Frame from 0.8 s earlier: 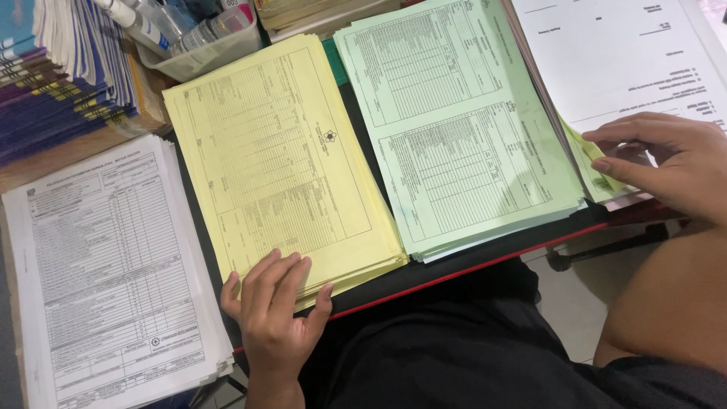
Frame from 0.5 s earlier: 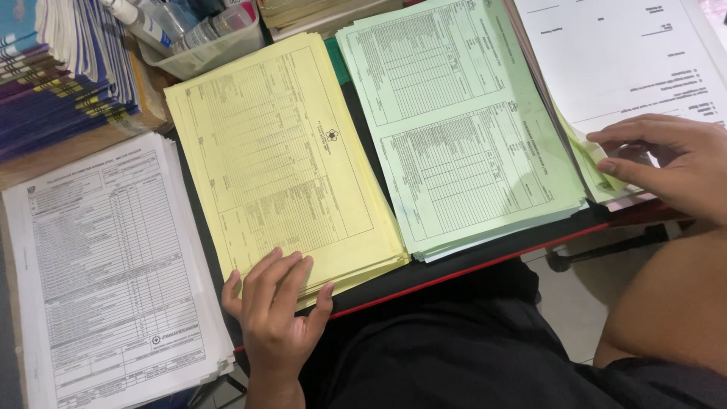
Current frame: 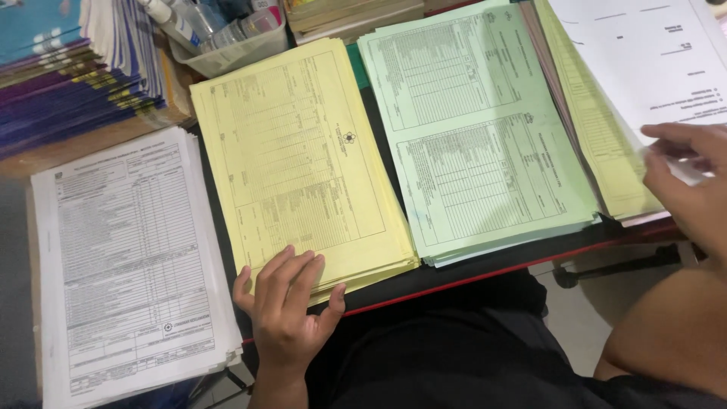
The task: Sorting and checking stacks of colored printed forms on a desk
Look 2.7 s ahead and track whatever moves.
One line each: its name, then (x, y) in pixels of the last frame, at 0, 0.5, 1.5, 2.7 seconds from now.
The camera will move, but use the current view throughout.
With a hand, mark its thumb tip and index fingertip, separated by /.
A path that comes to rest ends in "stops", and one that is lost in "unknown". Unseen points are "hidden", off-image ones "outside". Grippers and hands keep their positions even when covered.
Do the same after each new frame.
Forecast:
white printed sheet: (661, 62) (320, 209) (335, 247) (126, 340)
left hand: (342, 281)/(322, 266) (295, 291)/(203, 326) (328, 368)/(304, 306) outside
right hand: (648, 158)/(642, 130) (483, 363)/(442, 312) (470, 194)/(454, 185) (423, 217)/(417, 215)

